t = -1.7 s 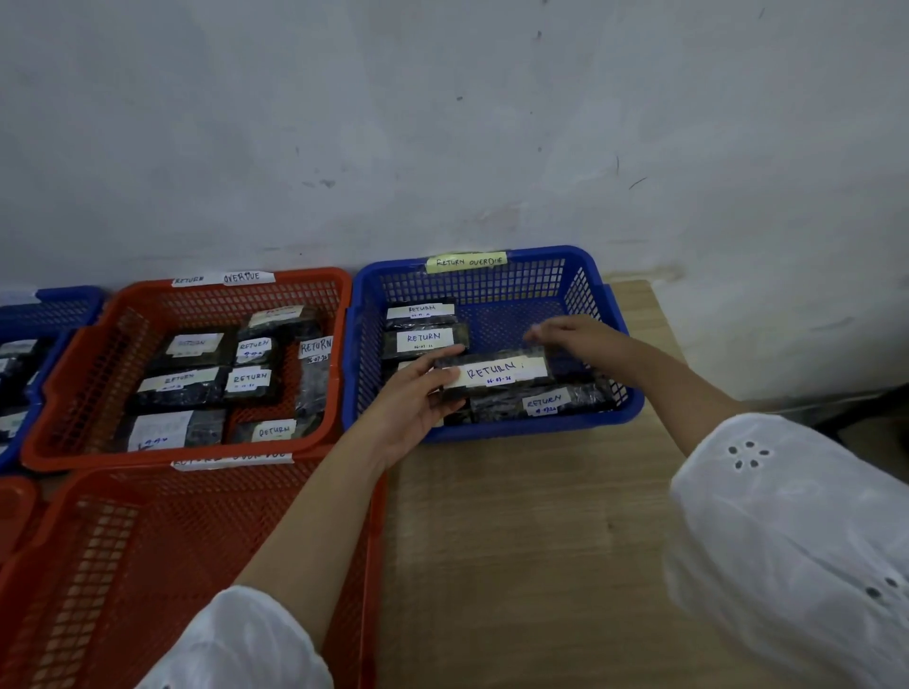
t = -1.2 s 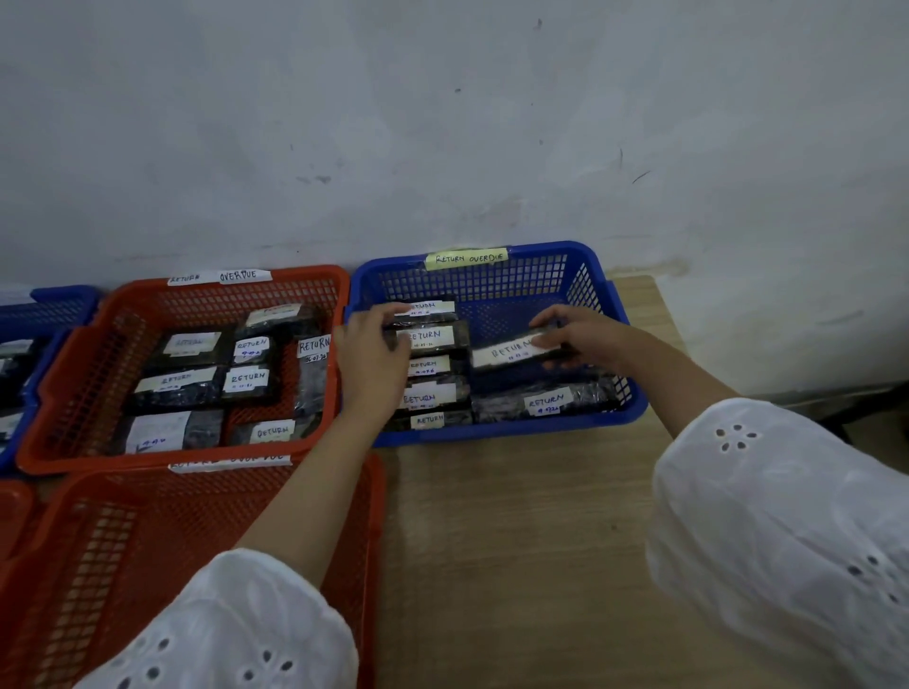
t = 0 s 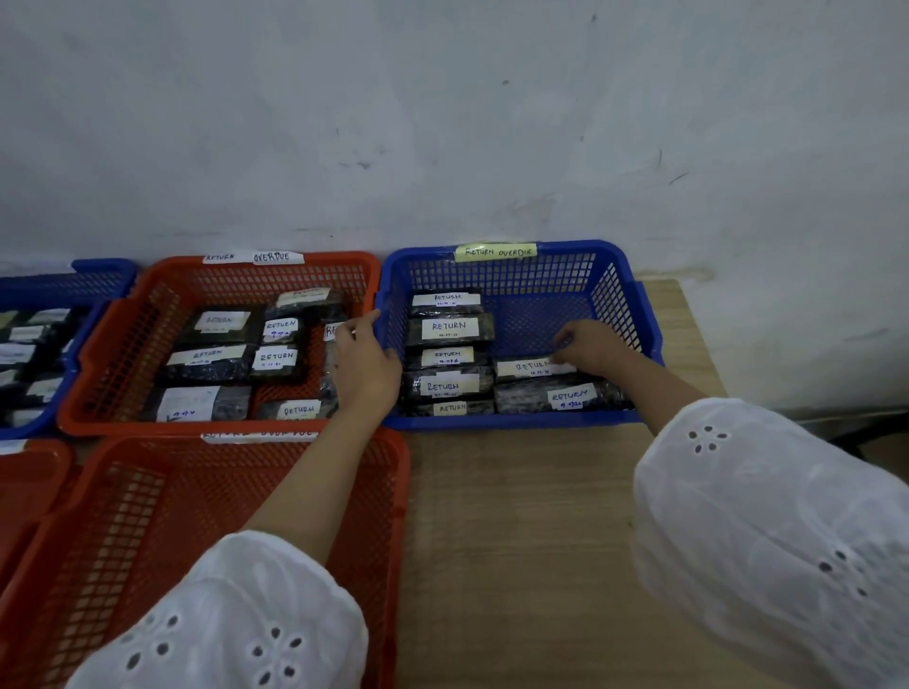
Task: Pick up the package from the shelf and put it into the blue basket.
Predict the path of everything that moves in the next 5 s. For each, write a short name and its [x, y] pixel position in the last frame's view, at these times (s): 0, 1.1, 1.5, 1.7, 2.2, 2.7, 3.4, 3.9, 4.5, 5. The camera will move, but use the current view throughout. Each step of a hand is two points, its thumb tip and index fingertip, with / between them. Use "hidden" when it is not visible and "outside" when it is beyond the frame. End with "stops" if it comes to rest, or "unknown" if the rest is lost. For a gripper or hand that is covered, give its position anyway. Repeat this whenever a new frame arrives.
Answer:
long black package with white RETURN label: [537, 369] [517, 382] [517, 382] [517, 382] hidden hidden hidden hidden hidden hidden
left hand: [385, 346]/[372, 305] outside/[66, 602] outside outside outside outside outside outside outside outside
right hand: [550, 356]/[555, 345] [118, 644]/[138, 604] outside outside outside outside outside outside outside outside

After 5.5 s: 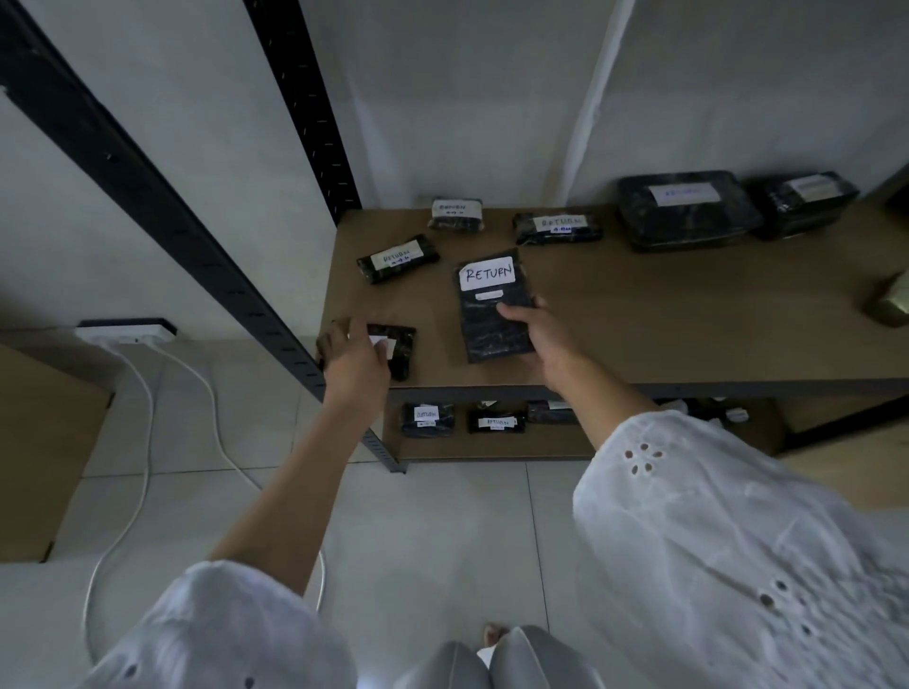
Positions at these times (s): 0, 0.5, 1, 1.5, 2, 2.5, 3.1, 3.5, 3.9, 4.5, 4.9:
flat wide black package with RETURN label: [493, 305] [502, 315] [572, 315] [908, 341] outside hidden hidden hidden outside outside outside
thick black package with dated RETURN label: [378, 351] [390, 350] [453, 340] [629, 352] outside outside outside outside outside outside outside
left hand: [375, 340]/[363, 318] [404, 351]/[368, 328] [458, 330]/[423, 304] [636, 339]/[586, 336] outside outside outside outside outside outside outside
right hand: [491, 311]/[501, 299] [500, 320]/[508, 309] [566, 317]/[568, 304] [833, 340]/[816, 311] outside outside outside outside outside outside outside

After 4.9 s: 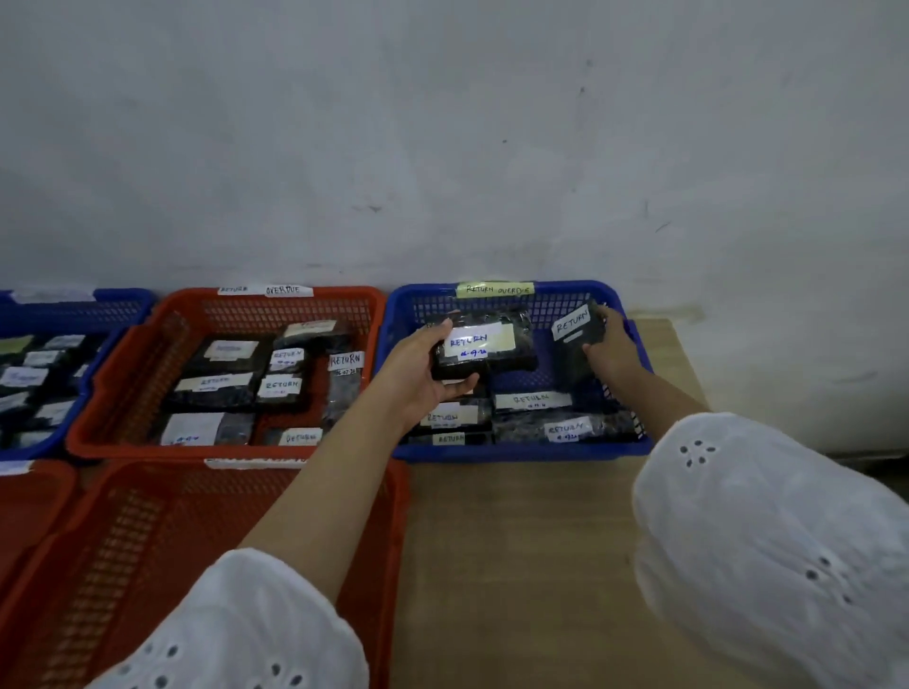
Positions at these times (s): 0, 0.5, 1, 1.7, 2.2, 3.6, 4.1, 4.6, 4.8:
thick black package with dated RETURN label: [481, 345] [494, 347] [492, 344] [529, 339] [519, 347] [524, 342] [517, 348] stops
left hand: [456, 324]/[467, 329] [473, 327]/[481, 335] [469, 327]/[476, 334] [401, 350]/[389, 319] [403, 349]/[396, 320] [412, 351]/[400, 317] [265, 396]/[264, 335] outside outside
right hand: [587, 345]/[594, 308] [583, 352]/[592, 315] [553, 312]/[548, 327] [545, 330]/[553, 325] [534, 338]/[554, 332] [526, 340]/[557, 311] [292, 343]/[327, 311] outside outside

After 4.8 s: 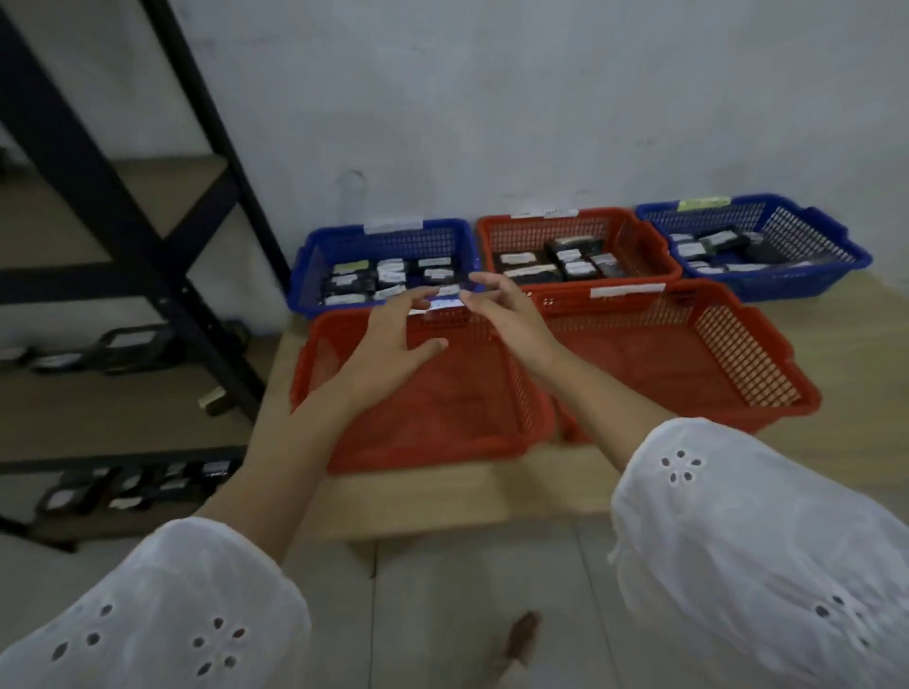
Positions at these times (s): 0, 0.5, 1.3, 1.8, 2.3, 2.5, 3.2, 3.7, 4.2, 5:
small black package with large white RETURN label: hidden [6, 356] [6, 356] [6, 356] [6, 356] [6, 356] outside outside outside [45, 420]
long black package with white RETURN label: [60, 362] [60, 362] [60, 362] [60, 362] [60, 362] [60, 362] [49, 371] outside outside [193, 451]
left hand: [445, 338]/[436, 287] [70, 438]/[64, 372] outside outside outside outside [3, 365]/outside outside outside [35, 456]/[40, 373]
right hand: [460, 297]/[464, 281] [77, 382]/[111, 359] outside outside [34, 365]/[75, 352] [47, 359]/[85, 349] [37, 379]/[68, 362] outside outside [224, 442]/[203, 438]

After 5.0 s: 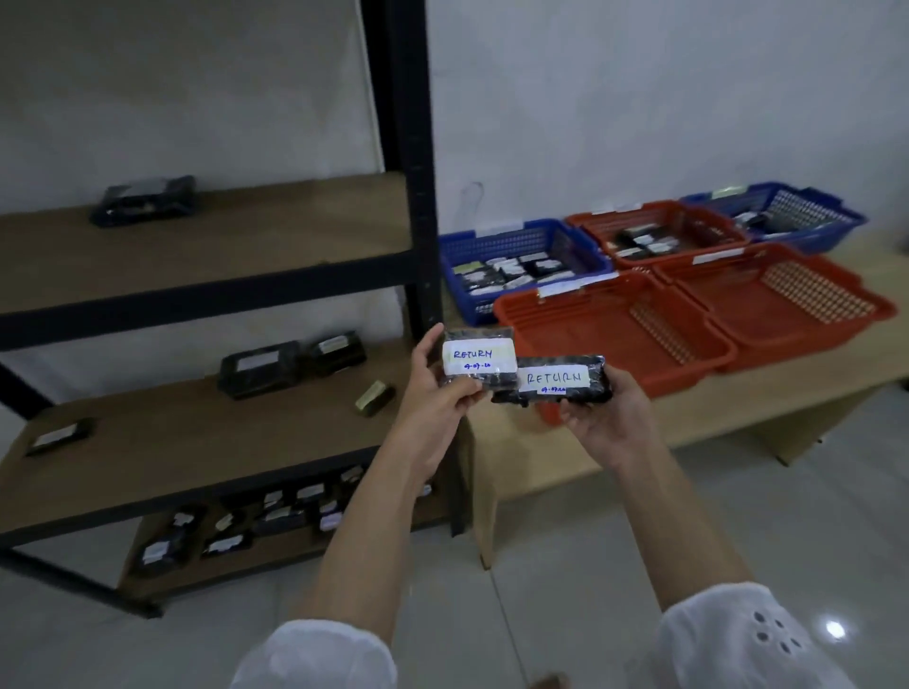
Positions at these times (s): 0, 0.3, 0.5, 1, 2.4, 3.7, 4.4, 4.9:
small black package with large white RETURN label: [479, 358] [615, 279] [691, 256] [813, 215] [764, 209] [761, 223] [798, 198] [831, 184]
long black package with white RETURN label: [552, 381] [658, 320] [718, 306] [808, 269] [696, 295] stops
left hand: [479, 386]/[448, 328] [610, 309]/[583, 258] [682, 286]/[653, 241] [798, 240]/[756, 211] [748, 237]/[707, 218] [733, 220]/[710, 205] [752, 213]/[728, 197] [736, 214]/[713, 189]
right hand: [592, 364]/[569, 365] [699, 304]/[678, 306] [758, 292]/[734, 294] [839, 250]/[818, 255] [729, 265]/[724, 269] [762, 226]/[761, 231] [779, 197]/[774, 201] [745, 190]/[736, 191]

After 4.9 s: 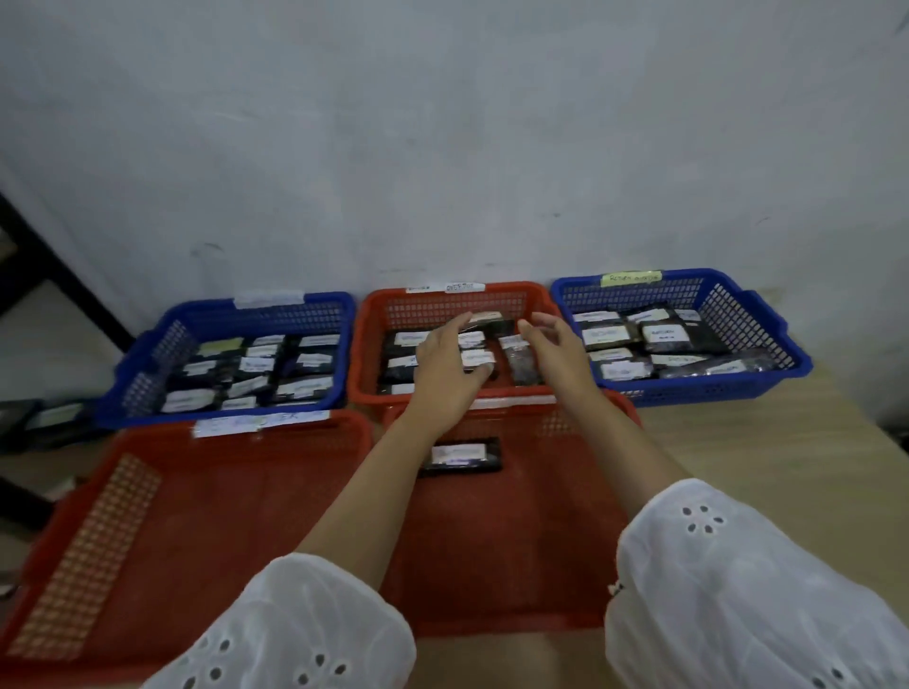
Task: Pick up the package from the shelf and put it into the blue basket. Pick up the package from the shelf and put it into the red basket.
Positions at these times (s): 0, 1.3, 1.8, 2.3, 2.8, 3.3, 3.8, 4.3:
small package with yellow RETURN label: hidden outside outside [24, 506] [30, 514] outside outside outside
left hand: [487, 364]/[467, 313] outside outside outside outside outside outside outside
right hand: [519, 322]/[528, 314] outside outside [13, 498]/[72, 470] [9, 527]/[58, 490] outside outside outside

